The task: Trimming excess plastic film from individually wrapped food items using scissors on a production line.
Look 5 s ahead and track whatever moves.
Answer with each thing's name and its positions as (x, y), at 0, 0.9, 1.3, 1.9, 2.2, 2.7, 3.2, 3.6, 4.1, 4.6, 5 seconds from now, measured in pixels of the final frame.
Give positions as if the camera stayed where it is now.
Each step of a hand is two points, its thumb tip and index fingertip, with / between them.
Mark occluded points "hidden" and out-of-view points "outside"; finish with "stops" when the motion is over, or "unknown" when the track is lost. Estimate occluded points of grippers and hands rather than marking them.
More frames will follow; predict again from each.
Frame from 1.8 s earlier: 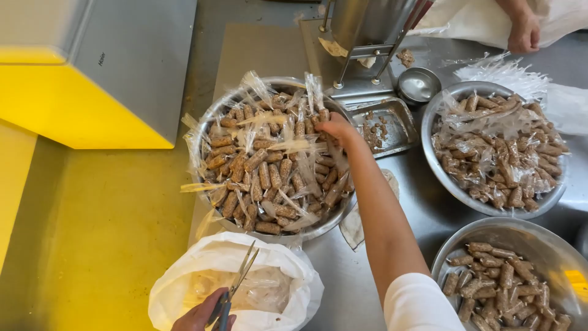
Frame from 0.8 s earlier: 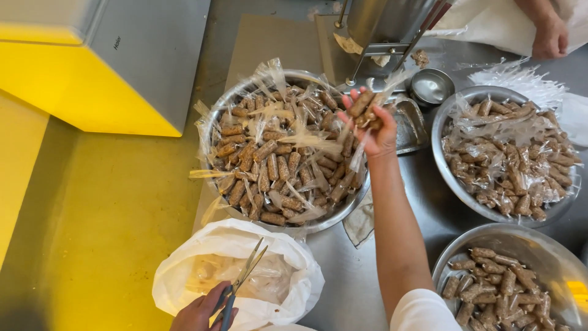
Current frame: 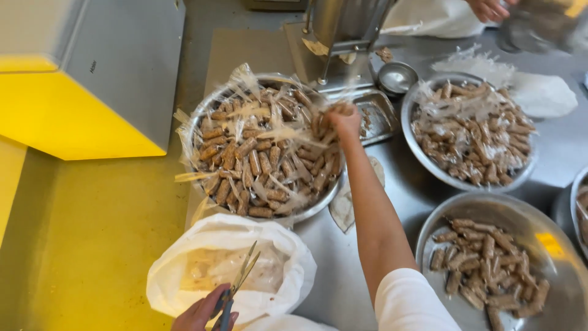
gray-handled scissors: (231, 291) outside outside outside outside outside outside outside outside outside outside
bunch of wrapped brown food rolls: (338, 114) (278, 256) (276, 273) (266, 289) (272, 277) (268, 290) (269, 300) (264, 302) (257, 311) (250, 323) (278, 271)
left hand: (238, 315)/(230, 285) outside outside outside outside outside outside outside outside outside outside
right hand: (327, 117)/(338, 110) (272, 279)/(270, 245) (274, 272)/(269, 256) (270, 277)/(249, 262) (286, 268)/(263, 249) (283, 276)/(258, 264) (274, 283)/(257, 276) (265, 288)/(255, 282) (255, 311)/(254, 293) (248, 315)/(244, 306) (274, 269)/(277, 252)

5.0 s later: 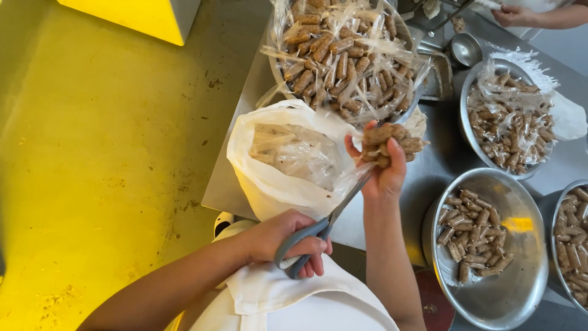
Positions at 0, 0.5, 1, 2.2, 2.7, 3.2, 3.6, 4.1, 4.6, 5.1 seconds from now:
gray-handled scissors: (327, 222) (318, 205) (316, 203) (312, 202) (310, 204) (310, 205) (314, 209) (283, 185) (289, 188) (293, 185)
bunch of wrapped brown food rolls: (388, 144) (374, 147) (368, 151) (360, 163) (363, 169) (361, 175) (358, 177) (437, 206) hidden hidden
single wrapped brown food roll: hidden hidden hidden hidden hidden hidden (337, 171) (344, 186) hidden hidden
left hand: (326, 245)/(325, 255) (322, 224)/(321, 234) (318, 219)/(318, 230) (317, 220)/(316, 229) (314, 222)/(313, 232) (315, 220)/(313, 230) (317, 223)/(312, 234) (291, 203)/(288, 203) (292, 206)/(292, 211) (295, 204)/(295, 207)
right hand: (389, 140)/(390, 129) (370, 141)/(381, 135) (368, 147)/(377, 141) (360, 151)/(359, 153) (354, 162)/(367, 162) (352, 166)/(368, 164) (362, 165)/(362, 163) (441, 190)/(441, 191) (327, 189)/(319, 191) (324, 185)/(334, 178)

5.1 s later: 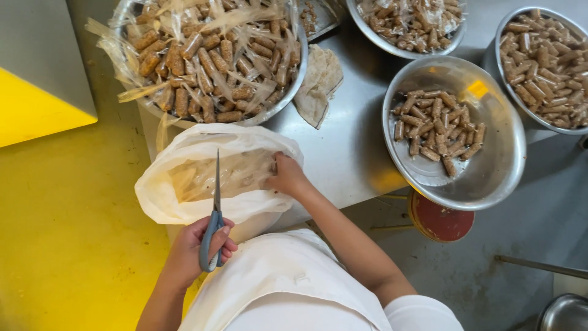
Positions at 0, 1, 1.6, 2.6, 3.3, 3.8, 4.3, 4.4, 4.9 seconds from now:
gray-handled scissors: (217, 211) (214, 207) (170, 180) (177, 110) (186, 182) (205, 215) (210, 236) (206, 237) (203, 237)
white plastic bag: (221, 177) (221, 177) (227, 186) (215, 177) (210, 170) stops
bunch of wrapped brown food rolls: hidden hidden hidden hidden hidden (226, 41) (193, 24) outside (210, 1)
left hand: (228, 228)/(233, 228) (223, 234)/(223, 221) (179, 192)/(167, 178) (181, 131)/(171, 104) (207, 197)/(183, 176) (224, 230)/(200, 214) (224, 253)/(202, 231) (220, 253)/(198, 233) (213, 253)/(190, 235)
right hand: (266, 182)/(272, 168) (374, 134)/(402, 106) (243, 160)/(246, 164) (230, 232)/(216, 224) (237, 60)/(239, 56) (221, 48)/(224, 47) (209, 33)/(185, 33) outside (210, 13)/outside

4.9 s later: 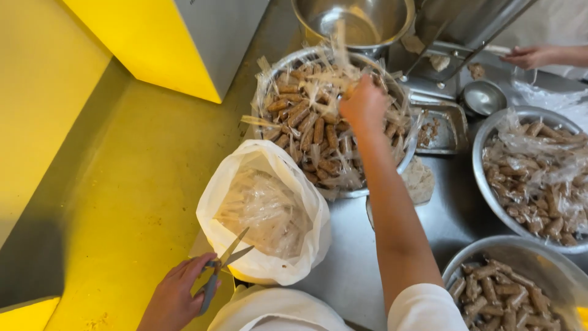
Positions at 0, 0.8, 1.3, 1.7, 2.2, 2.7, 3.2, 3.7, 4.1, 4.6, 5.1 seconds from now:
gray-handled scissors: (221, 264) (237, 256) (228, 257) (255, 269) (236, 259) (235, 267) (233, 268) (234, 266) (236, 263) (232, 261) (231, 261)
bunch of wrapped brown food rolls: (351, 92) (325, 164) (359, 160) (300, 208) (276, 226) (273, 232) (286, 228) (290, 230) (284, 234) (285, 234) (291, 235)
left hand: (217, 283)/(213, 256) (235, 271)/(233, 248) (233, 289)/(232, 263) (245, 294)/(245, 276) (223, 282)/(222, 272) (222, 285)/(224, 277) (220, 295)/(228, 291) (221, 292)/(229, 288) (224, 290)/(231, 285) (222, 287)/(228, 287) (221, 284)/(224, 285)
right hand: (345, 100)/(360, 84) (330, 174)/(321, 147) (342, 175)/(361, 149) (283, 231)/(299, 200) (257, 248)/(272, 220) (256, 250)/(271, 220) (285, 240)/(288, 213) (290, 238)/(288, 212) (289, 238)/(281, 214) (293, 239)/(285, 218) (298, 240)/(290, 220)

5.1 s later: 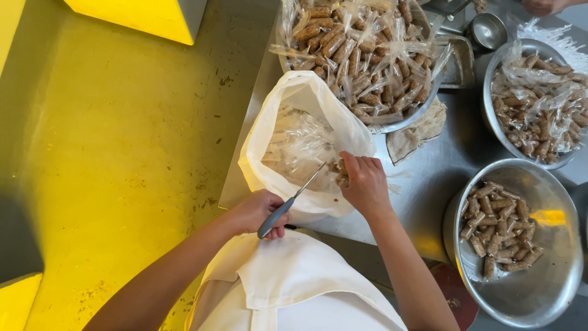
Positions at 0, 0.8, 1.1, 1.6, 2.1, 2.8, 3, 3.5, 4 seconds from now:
gray-handled scissors: (292, 200) (332, 219) (339, 209) (332, 211) (333, 209) (319, 208) (320, 207) (312, 203) (314, 190)
bunch of wrapped brown food rolls: (341, 171) (397, 136) (389, 140) (384, 145) (380, 150) (373, 160) (366, 164) (400, 178) hidden
left hand: (289, 222)/(287, 223) (333, 239)/(336, 253) (342, 229)/(342, 242) (337, 233)/(335, 244) (337, 232)/(336, 241) (325, 228)/(326, 238) (325, 226)/(328, 237) (319, 217)/(319, 227) (323, 205)/(322, 214)
right hand: (347, 176)/(342, 156) (402, 128)/(399, 123) (397, 131)/(392, 123) (393, 134)/(390, 133) (393, 138)/(387, 138) (375, 151)/(376, 152) (365, 152)/(371, 156) (414, 174)/(407, 171) (417, 115)/(416, 111)

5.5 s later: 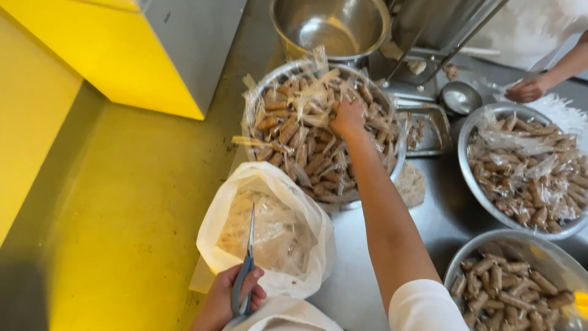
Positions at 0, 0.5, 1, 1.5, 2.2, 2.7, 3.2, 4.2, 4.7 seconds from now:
gray-handled scissors: (249, 258) (253, 252) (257, 250) (258, 247) (263, 286) (252, 287) (249, 297) (253, 292) (248, 295)
bunch of wrapped brown food rolls: (338, 109) (360, 96) (340, 123) (380, 136) (359, 176) (309, 235) (305, 240) (295, 248) (293, 260)
left hand: (259, 271)/(263, 278) (264, 264)/(268, 271) (267, 262)/(270, 269) (267, 258)/(271, 266) (267, 307)/(264, 299) (252, 319)/(243, 309) (242, 325)/(242, 316) (249, 320)/(242, 314) (242, 323)/(235, 319)
right hand: (333, 122)/(345, 105) (358, 106)/(362, 102) (335, 140)/(341, 118) (370, 144)/(380, 132) (345, 189)/(359, 161) (299, 259)/(303, 226) (298, 257)/(302, 236) (302, 246)/(297, 238) (301, 255)/(296, 252)

